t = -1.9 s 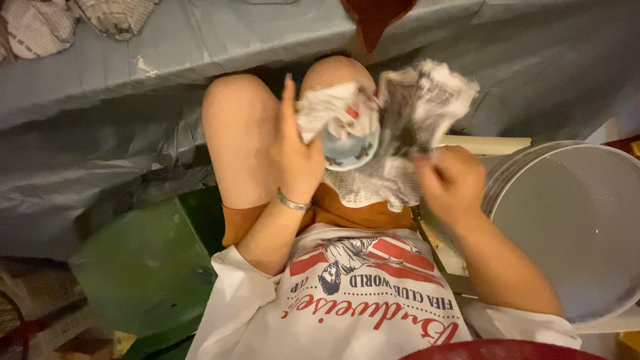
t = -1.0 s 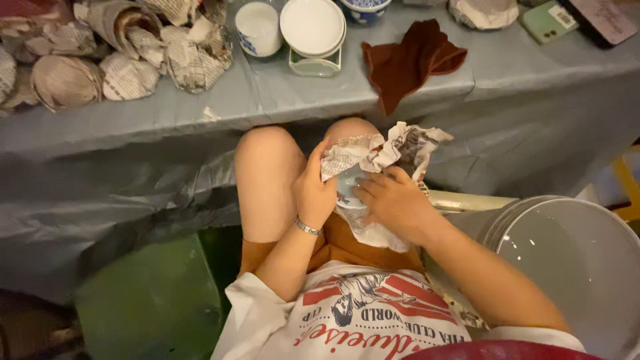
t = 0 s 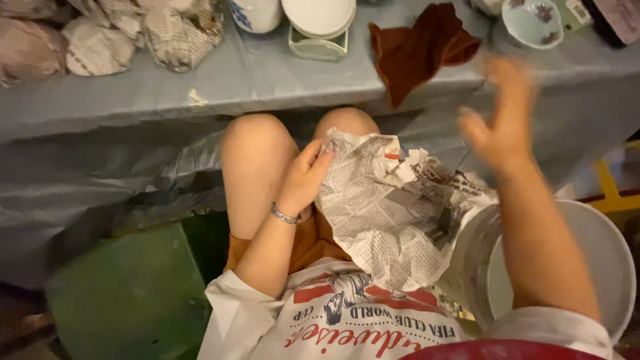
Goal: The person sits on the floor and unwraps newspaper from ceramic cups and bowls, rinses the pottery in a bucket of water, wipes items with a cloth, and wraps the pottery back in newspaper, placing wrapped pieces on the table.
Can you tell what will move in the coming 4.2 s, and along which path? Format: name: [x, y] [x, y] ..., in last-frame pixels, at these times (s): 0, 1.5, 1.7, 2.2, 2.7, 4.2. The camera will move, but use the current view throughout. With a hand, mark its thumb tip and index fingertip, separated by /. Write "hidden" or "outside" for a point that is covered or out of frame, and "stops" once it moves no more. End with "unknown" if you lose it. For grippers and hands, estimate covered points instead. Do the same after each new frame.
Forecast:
newspaper sheet with red masthead: [392, 208] [367, 205] [370, 205] [368, 208] [362, 203] [350, 189]
left hand: [329, 153]/[333, 148] [315, 148]/[303, 148] [313, 143]/[303, 144] [310, 144]/[298, 136] [328, 188]/[318, 154] [285, 212]/[281, 216]
right hand: [459, 119]/[478, 71] [428, 161]/[417, 161] [436, 159]/[425, 156] [422, 160]/[423, 157] [423, 161]/[427, 159] [416, 219]/[410, 213]

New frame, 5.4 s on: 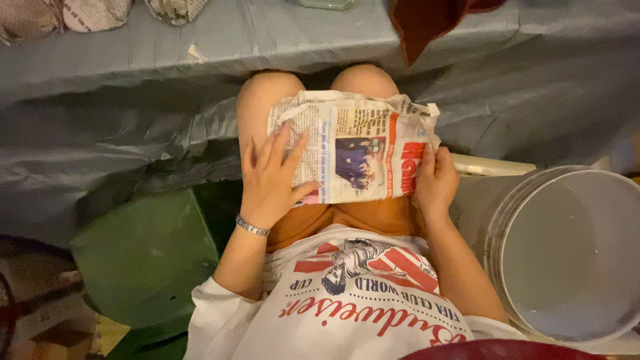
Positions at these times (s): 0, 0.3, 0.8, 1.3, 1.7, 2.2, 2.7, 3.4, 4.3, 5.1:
newspaper sheet with red masthead: [352, 148] [351, 146] [345, 139] [343, 139] [380, 133] [373, 164] [376, 177] [374, 156] [380, 148] [399, 143]
left hand: [317, 185]/[305, 136] [320, 168]/[298, 128] [315, 149]/[265, 105] [315, 150]/[274, 107] [377, 207]/[398, 164] [324, 190]/[363, 187] [330, 220]/[347, 190] [331, 145]/[321, 146] [371, 163]/[355, 117] [350, 112]/[324, 74]
right hand: [426, 149]/[423, 158] [425, 142]/[436, 143] [378, 147]/[389, 112] [402, 129]/[410, 101] [438, 174]/[454, 165] [434, 195]/[439, 182] [411, 219]/[401, 198] [411, 160]/[406, 161] [376, 169]/[383, 137] [437, 158]/[444, 145]

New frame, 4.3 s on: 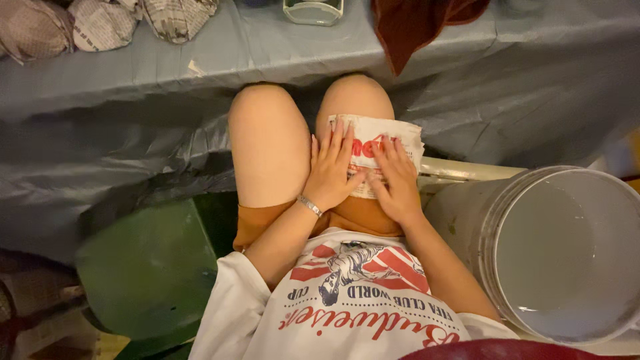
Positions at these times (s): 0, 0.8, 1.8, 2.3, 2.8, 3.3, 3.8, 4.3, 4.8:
newspaper sheet with red masthead: [373, 156] [393, 151] [380, 159] [376, 152] [375, 148] [383, 140] [419, 12] outside outside
left hand: [365, 171]/[348, 127] [343, 121]/[317, 87] [344, 189]/[357, 174] [350, 144]/[339, 137] [355, 145]/[367, 120] [357, 144]/[345, 104] [351, 53]/[359, 60] outside outside
right hand: [370, 176]/[376, 144] [430, 164]/[436, 152] [408, 191]/[401, 176] [406, 150]/[411, 153] [389, 165]/[395, 133] [393, 158]/[396, 144] [439, 69]/outside outside outside

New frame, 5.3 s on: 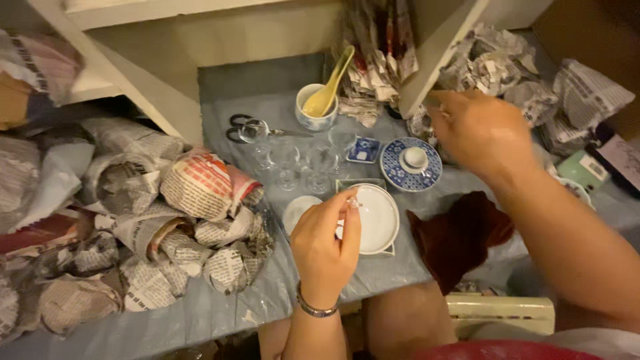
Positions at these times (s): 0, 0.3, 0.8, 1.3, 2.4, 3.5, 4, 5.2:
small pale blue ceramic bowl with dark flower motifs: [575, 192] [575, 192] [570, 202] [565, 210] hidden outside outside outside
left hand: [351, 207]/[353, 192] [368, 207]/[368, 195] [371, 217]/[370, 202] [406, 244]/[409, 227] outside outside outside/[545, 358] outside/[531, 359]
right hand: [441, 116]/[444, 101] [470, 158]/[491, 105] [489, 162]/[526, 109] [523, 231]/[546, 237] outside outside outside outside

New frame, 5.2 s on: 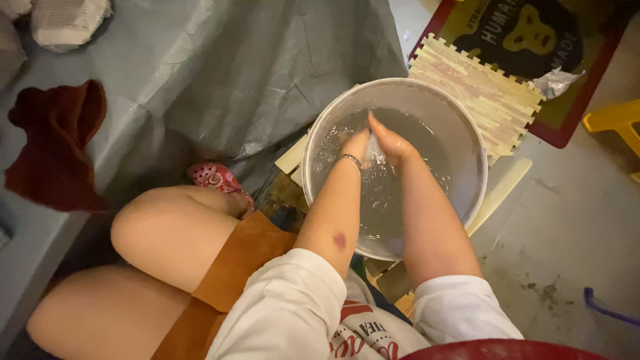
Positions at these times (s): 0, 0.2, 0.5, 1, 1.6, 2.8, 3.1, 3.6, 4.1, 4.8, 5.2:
small pale blue ceramic bowl with dark flower motifs: [373, 149] [371, 146] [372, 144] [371, 151] [373, 139] [377, 137] [375, 135] [373, 131] [374, 123] [364, 153] [360, 108]
left hand: [366, 122]/[358, 130] [364, 125]/[354, 130] [368, 126]/[346, 129] [362, 120]/[350, 141] [367, 116]/[369, 120] [371, 141]/[370, 142] [380, 146]/[380, 145] [369, 131]/[358, 114] [363, 145]/[359, 144] [380, 199]/[367, 193] [375, 193]/[366, 188]
right hand: [366, 109]/[355, 121] [361, 114]/[357, 121] [363, 123]/[357, 124] [357, 122]/[353, 127] [373, 111]/[364, 111] [372, 109]/[365, 119] [369, 131]/[373, 131] [364, 127]/[365, 129] [375, 118]/[381, 114] [373, 146]/[357, 138] [380, 112]/[355, 91]

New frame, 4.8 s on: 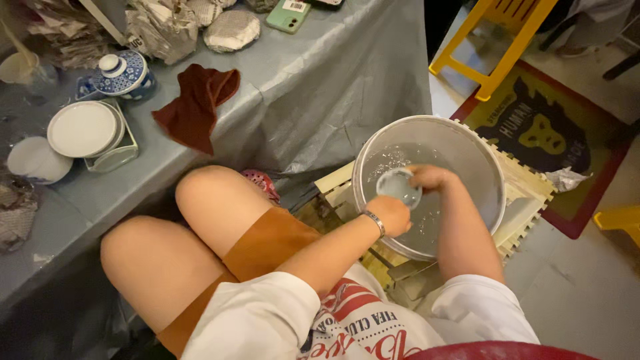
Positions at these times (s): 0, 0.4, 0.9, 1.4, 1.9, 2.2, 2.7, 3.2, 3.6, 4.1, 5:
small pale blue ceramic bowl with dark flower motifs: [398, 189] [405, 147] [403, 155] [401, 162] [401, 170] [401, 174] [432, 145] [417, 191] [418, 206] [422, 215] [423, 161]
left hand: [408, 226]/[397, 221] [404, 221]/[396, 217] [408, 224]/[396, 220] [406, 225]/[394, 219] [406, 224]/[394, 220] [406, 225]/[393, 219] [410, 210]/[394, 207] [397, 196]/[396, 192] [395, 202]/[396, 197] [400, 206]/[399, 204] [403, 164]/[400, 171]
right hand: [406, 184]/[393, 176] [420, 153]/[403, 134] [403, 194]/[394, 191] [414, 164]/[399, 143] [398, 198]/[392, 194] [409, 169]/[399, 154] [451, 156]/[425, 138] [439, 197]/[437, 173] [460, 171]/[462, 167] [458, 186]/[467, 171] [543, 191]/[547, 161]

